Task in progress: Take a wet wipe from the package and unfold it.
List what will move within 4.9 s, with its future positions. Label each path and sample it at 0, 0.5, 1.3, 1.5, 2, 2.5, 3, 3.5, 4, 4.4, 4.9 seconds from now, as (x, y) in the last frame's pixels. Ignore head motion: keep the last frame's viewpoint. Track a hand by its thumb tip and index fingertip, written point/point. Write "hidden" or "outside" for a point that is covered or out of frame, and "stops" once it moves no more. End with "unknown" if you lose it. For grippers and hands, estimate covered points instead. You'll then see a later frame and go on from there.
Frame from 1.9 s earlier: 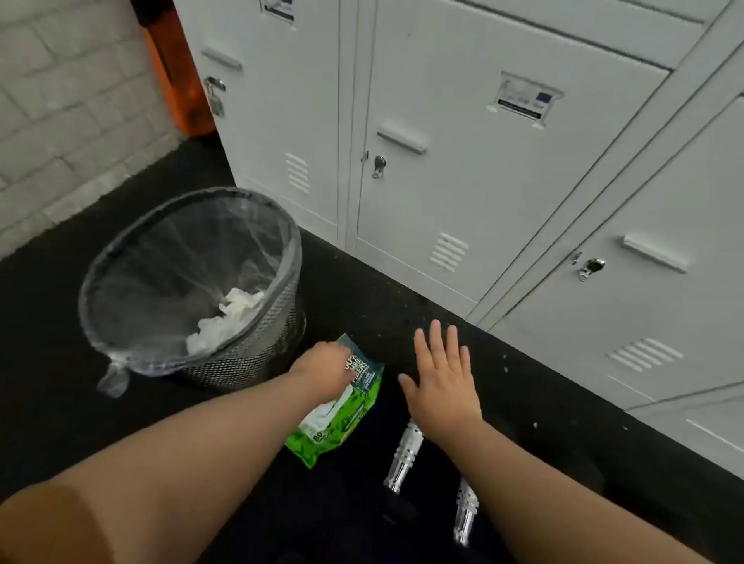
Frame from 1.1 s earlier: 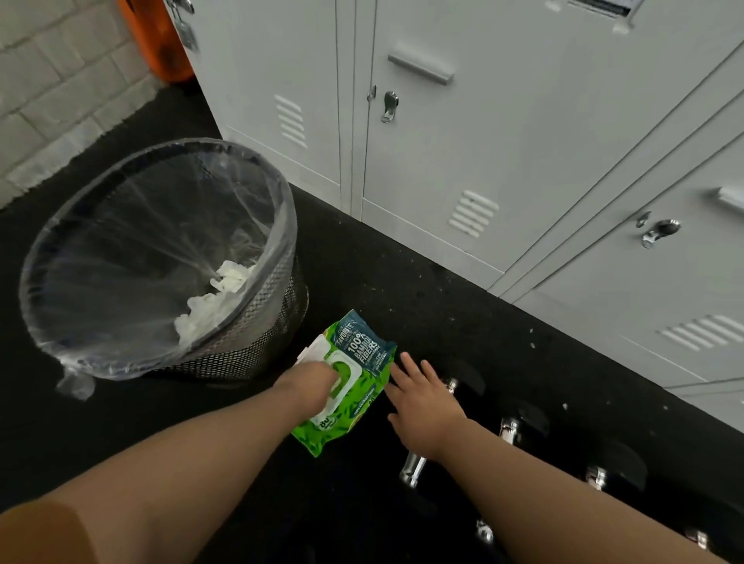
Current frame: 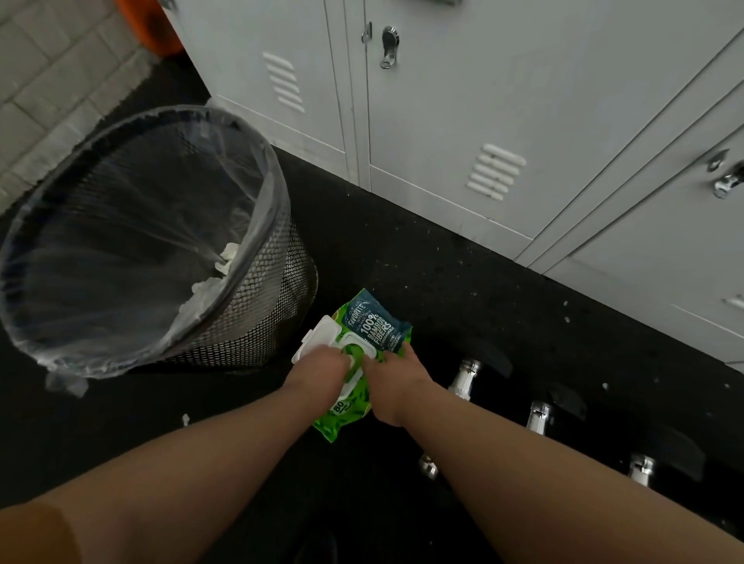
white wet wipe: hidden hidden (343, 378) (344, 380) (351, 362) (372, 338) (680, 221) hidden hidden hidden hidden
left hand: (333, 372)/(339, 361) (341, 367)/(345, 358) (339, 337)/(347, 344) (347, 324)/(352, 333) (340, 322)/(346, 332) (370, 297)/(373, 308) outside unknown
right hand: (374, 393)/(365, 358) (379, 401)/(367, 353) (373, 398)/(361, 348) (369, 397)/(363, 347) (362, 393)/(363, 346) (388, 366)/(388, 361) (740, 195)/outside unknown

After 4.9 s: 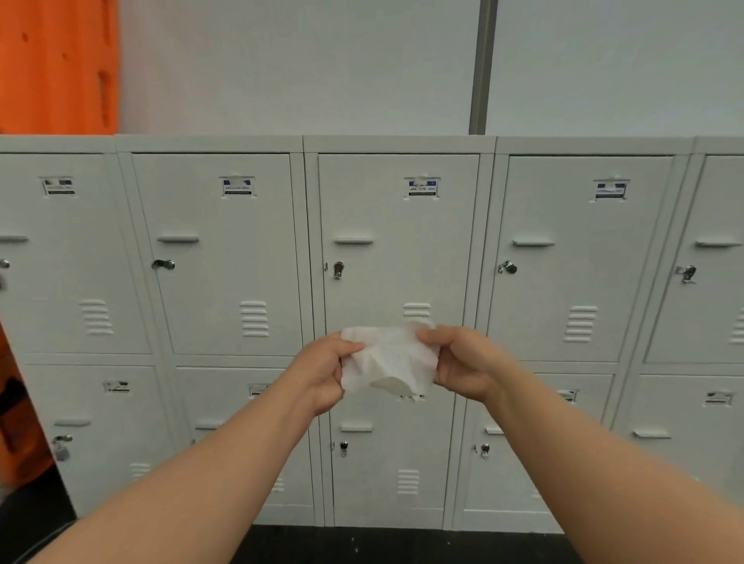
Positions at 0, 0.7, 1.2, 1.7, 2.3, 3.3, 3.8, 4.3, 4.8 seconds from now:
white wet wipe: (389, 362) (370, 373) (367, 372) (361, 391) (355, 388) (374, 378) (371, 377) (366, 390) (348, 409)
left hand: (366, 350)/(375, 335) (351, 348)/(351, 334) (370, 356)/(378, 353) (360, 372)/(371, 370) (364, 361)/(362, 351) (360, 392)/(352, 383) (361, 373)/(369, 371) (352, 380)/(355, 367) (331, 390)/(342, 395)
right hand: (416, 338)/(400, 331) (413, 394)/(397, 396) (351, 395)/(356, 377) (385, 379)/(368, 363) (363, 386)/(363, 381) (373, 367)/(366, 360) (372, 371)/(382, 365) (374, 382)/(365, 376) (344, 406)/(343, 394)

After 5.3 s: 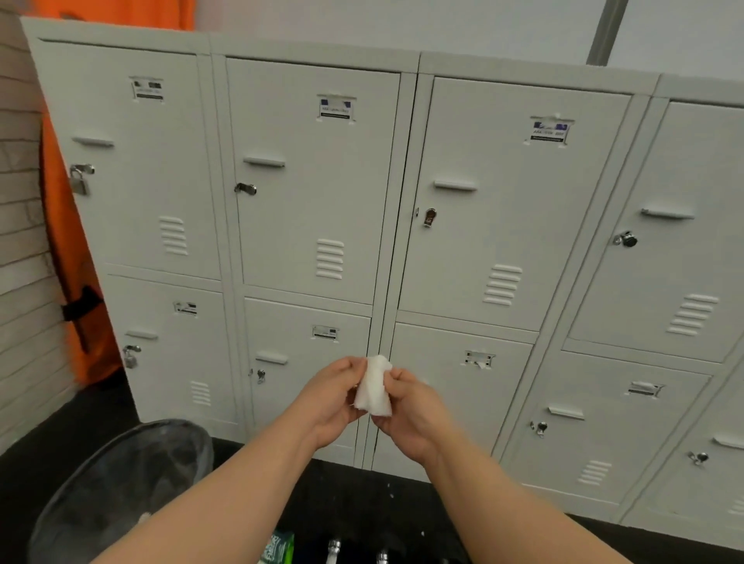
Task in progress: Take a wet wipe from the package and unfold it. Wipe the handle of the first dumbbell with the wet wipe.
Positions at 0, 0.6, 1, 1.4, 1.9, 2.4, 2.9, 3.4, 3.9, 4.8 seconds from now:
white wet wipe: (374, 386) (376, 408) (382, 438) (360, 506) (337, 555) (327, 550) outside outside outside outside
left hand: (367, 362)/(380, 367) (376, 381)/(377, 380) (386, 445)/(388, 441) (365, 503)/(367, 494) outside outside outside outside/(328, 558) outside outside
right hand: (380, 377)/(369, 371) (386, 397)/(376, 401) (377, 439)/(379, 425) (354, 508)/(361, 516) (345, 556)/(343, 556) (340, 559)/(334, 551) outside outside outside/(327, 563) outside

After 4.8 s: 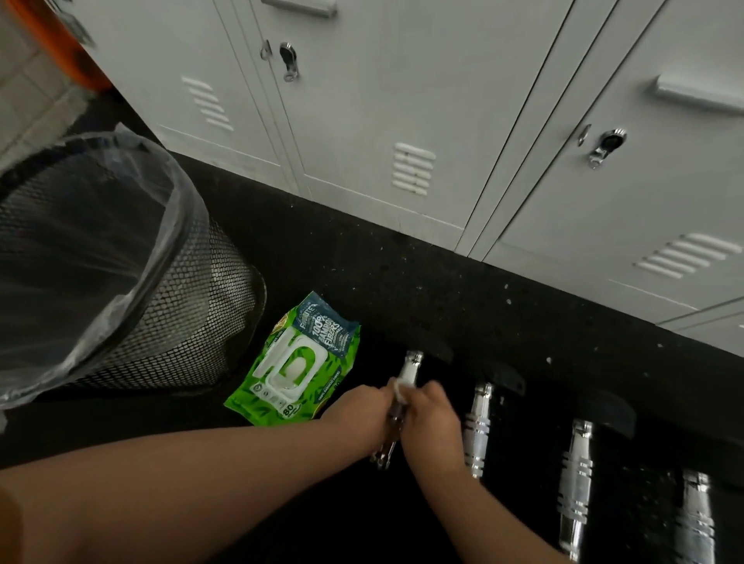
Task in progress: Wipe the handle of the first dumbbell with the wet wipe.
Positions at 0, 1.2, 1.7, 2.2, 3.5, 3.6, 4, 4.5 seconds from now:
white wet wipe: (401, 388) (399, 404) (398, 362) (396, 366) (399, 444) stops
left hand: (399, 413)/(394, 386) (399, 420)/(392, 410) (401, 425)/(389, 417) (401, 425)/(386, 417) (405, 398)/(392, 394) stops
right hand: (401, 400)/(395, 390) (397, 413)/(394, 397) (409, 383)/(404, 368) (404, 379)/(399, 355) (405, 442)/(393, 444) (406, 434)/(394, 449) (405, 450)/(397, 446) (405, 439)/(396, 457)

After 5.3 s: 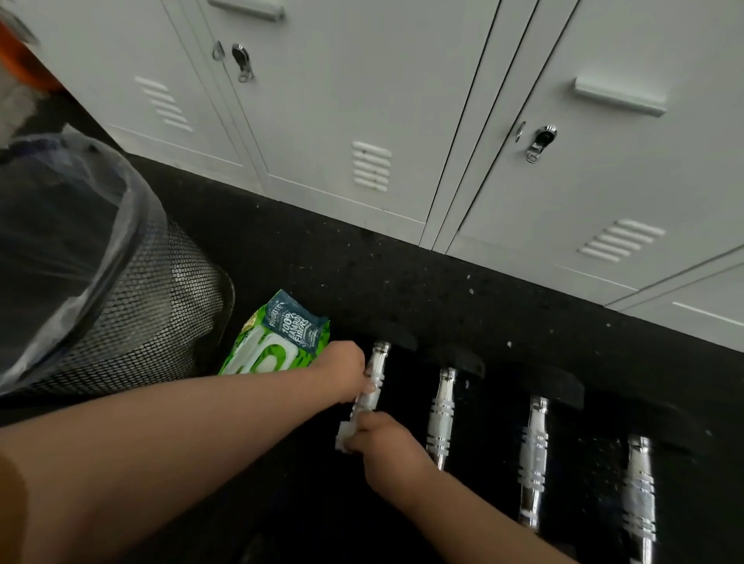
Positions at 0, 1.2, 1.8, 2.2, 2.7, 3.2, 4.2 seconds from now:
white wet wipe: (346, 435) (365, 414) (388, 362) (386, 357) (370, 358) (381, 364) (366, 380)
left hand: (373, 383)/(356, 377) (375, 381)/(360, 385) (370, 386)/(362, 391) (368, 386)/(360, 392) (366, 385)/(358, 389) (365, 387)/(355, 388) (360, 384)/(349, 386)
right hand: (370, 451)/(346, 443) (371, 419)/(361, 417) (383, 370)/(372, 372) (393, 361)/(387, 363) (366, 382)/(366, 368) (387, 368)/(386, 359) (375, 389)/(368, 385)

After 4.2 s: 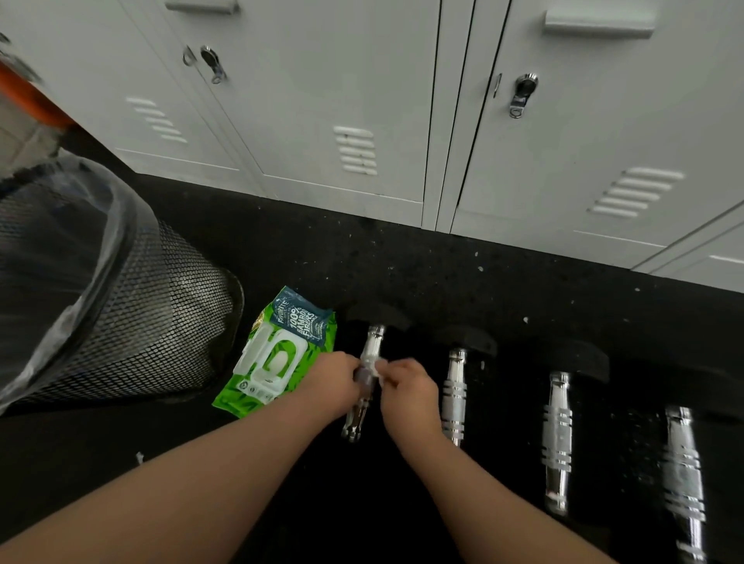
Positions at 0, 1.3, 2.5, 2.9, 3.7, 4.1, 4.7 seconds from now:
white wet wipe: (374, 367) (374, 346) (381, 379) (359, 336) (369, 373) (373, 347) (366, 383)
left hand: (368, 372)/(358, 376) (378, 397)/(372, 382) (382, 379)/(384, 374) (358, 341)/(358, 328) (369, 376)/(375, 373) (382, 363)/(381, 353) (369, 381)/(378, 388)
right hand: (383, 375)/(377, 373) (385, 360)/(376, 345) (380, 368)/(392, 363) (369, 383)/(378, 379) (373, 385)/(377, 381) (371, 377)/(376, 381) (373, 376)/(379, 378)

